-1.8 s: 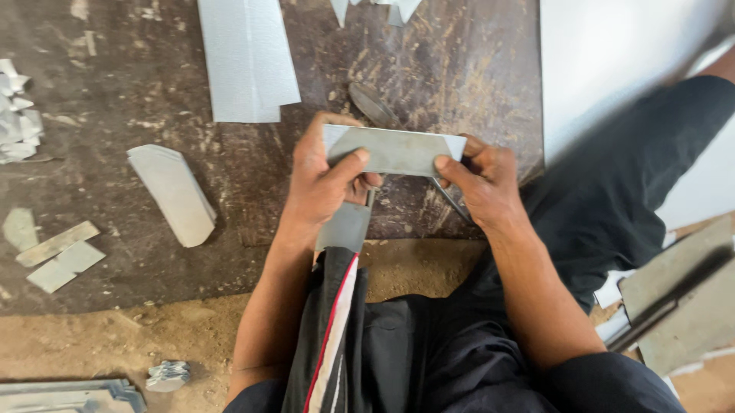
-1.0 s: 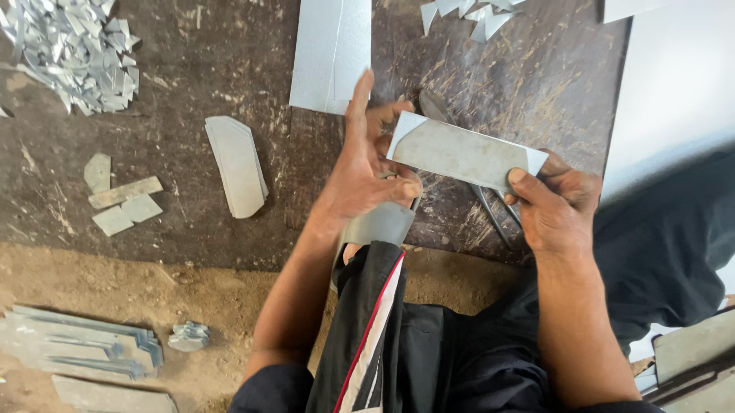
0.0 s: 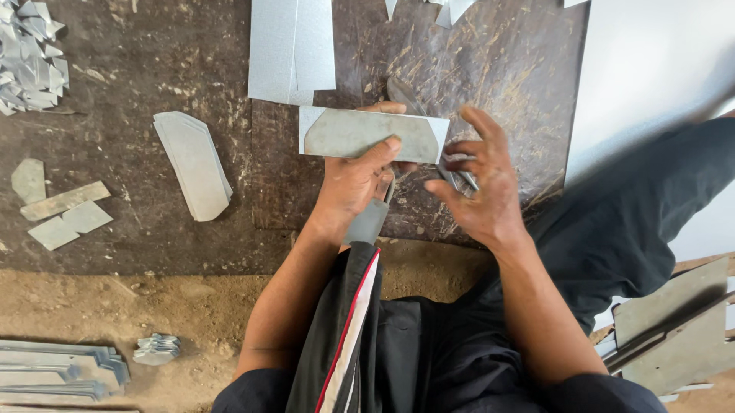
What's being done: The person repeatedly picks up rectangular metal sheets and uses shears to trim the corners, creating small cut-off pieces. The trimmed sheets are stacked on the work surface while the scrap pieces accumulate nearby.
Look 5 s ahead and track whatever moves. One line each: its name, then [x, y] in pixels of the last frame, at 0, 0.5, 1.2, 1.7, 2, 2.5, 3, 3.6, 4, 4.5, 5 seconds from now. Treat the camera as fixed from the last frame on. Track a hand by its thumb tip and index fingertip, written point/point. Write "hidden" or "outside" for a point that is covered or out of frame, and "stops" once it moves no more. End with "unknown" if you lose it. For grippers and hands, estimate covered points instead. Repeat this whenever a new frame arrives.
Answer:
dull grey metal template with cut corners: [372, 135] [345, 120] [315, 103] [332, 59] [342, 71] [343, 73] [343, 81] [325, 69] [312, 51] [323, 76] [343, 61]
shiny metal sheet: [373, 133] [348, 118] [317, 98] [327, 58] [339, 68] [339, 71] [339, 79] [322, 68] [310, 48] [320, 73] [340, 59]
dark metal shears: [439, 155] [448, 174] [476, 139] [436, 127] [434, 134] [434, 126] [429, 131] [419, 130] [408, 126] [406, 129] [422, 114]
left hand: [396, 140]/[395, 108] [364, 115]/[362, 78] [328, 78]/[330, 48] [352, 46]/[342, 1] [363, 69]/[354, 28] [363, 72]/[353, 32] [364, 80]/[355, 42] [353, 69]/[352, 27] [348, 56]/[348, 12] [354, 87]/[356, 48] [379, 69]/[387, 28]
right hand: [428, 183]/[461, 123] [455, 205]/[470, 198] [441, 162]/[445, 157] [434, 191]/[424, 177] [431, 193]/[421, 178] [429, 183]/[423, 174] [425, 185]/[421, 176] [417, 179]/[417, 174] [409, 175]/[411, 175] [407, 182]/[405, 179] [415, 170]/[413, 166]

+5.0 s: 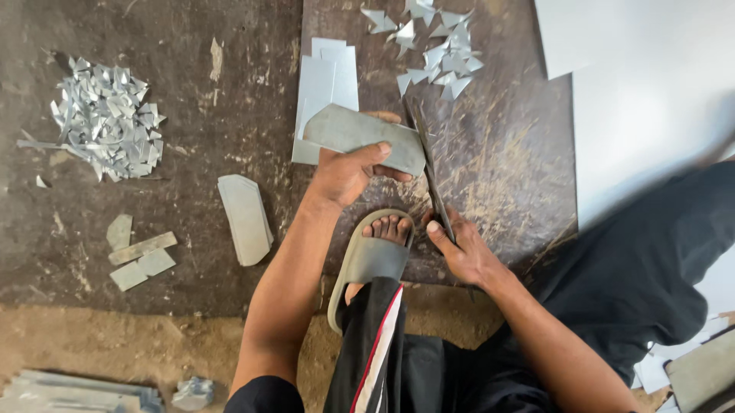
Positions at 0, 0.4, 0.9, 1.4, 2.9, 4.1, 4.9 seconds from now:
dull grey metal template with cut corners: [364, 138] [376, 87] [434, 211] [433, 189] [377, 176] [394, 162] [395, 165]
shiny metal sheet: [362, 137] [374, 84] [434, 206] [436, 185] [379, 172] [396, 160] [396, 163]
dark metal shears: [431, 174] [445, 155] [439, 201] [439, 201] [465, 177] [441, 190] [439, 194]
left hand: [392, 142]/[398, 113] [407, 97]/[412, 36] [439, 231]/[447, 217] [437, 179]/[422, 153] [378, 156]/[364, 132] [397, 158]/[387, 129] [398, 160]/[389, 131]
right hand: [429, 221]/[429, 218] [443, 200]/[465, 219] [448, 203]/[452, 200] [446, 193]/[452, 195] [463, 240]/[480, 265] [448, 249]/[441, 228] [443, 250]/[439, 232]

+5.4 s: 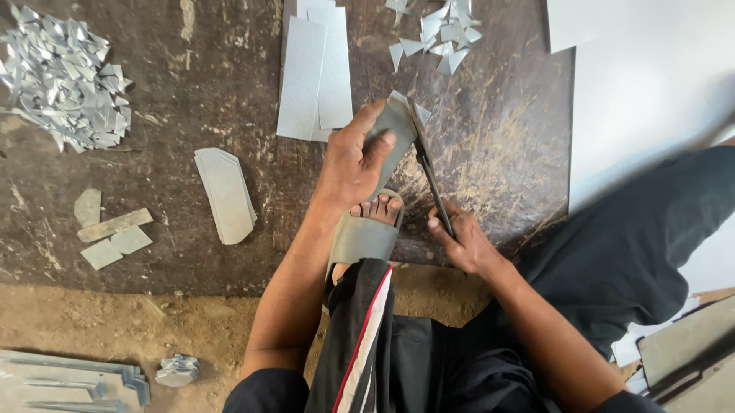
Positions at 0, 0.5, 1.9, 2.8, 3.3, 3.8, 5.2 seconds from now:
dull grey metal template with cut corners: [388, 140] [390, 159] [373, 173] [372, 149] [426, 167] [418, 183] [435, 189]
shiny metal sheet: [389, 138] [391, 157] [373, 173] [372, 149] [401, 162] [392, 181] [219, 193]
dark metal shears: [428, 170] [428, 173] [418, 183] [430, 175] [419, 185] stops
shiny rectangular metal sheet: [301, 78] [301, 78] [301, 78] [301, 78] [301, 78] [301, 78] [287, 49]
left hand: [391, 137]/[389, 104] [395, 153]/[389, 121] [382, 169]/[393, 140] [390, 120]/[394, 109] [412, 151]/[413, 133] [391, 161]/[395, 139] [303, 76]/[228, 20]
right hand: [431, 220]/[432, 220] [434, 226]/[428, 216] [424, 235]/[418, 221] [442, 218]/[471, 203] [426, 176]/[424, 173] [430, 184]/[427, 187] [441, 188]/[434, 183]

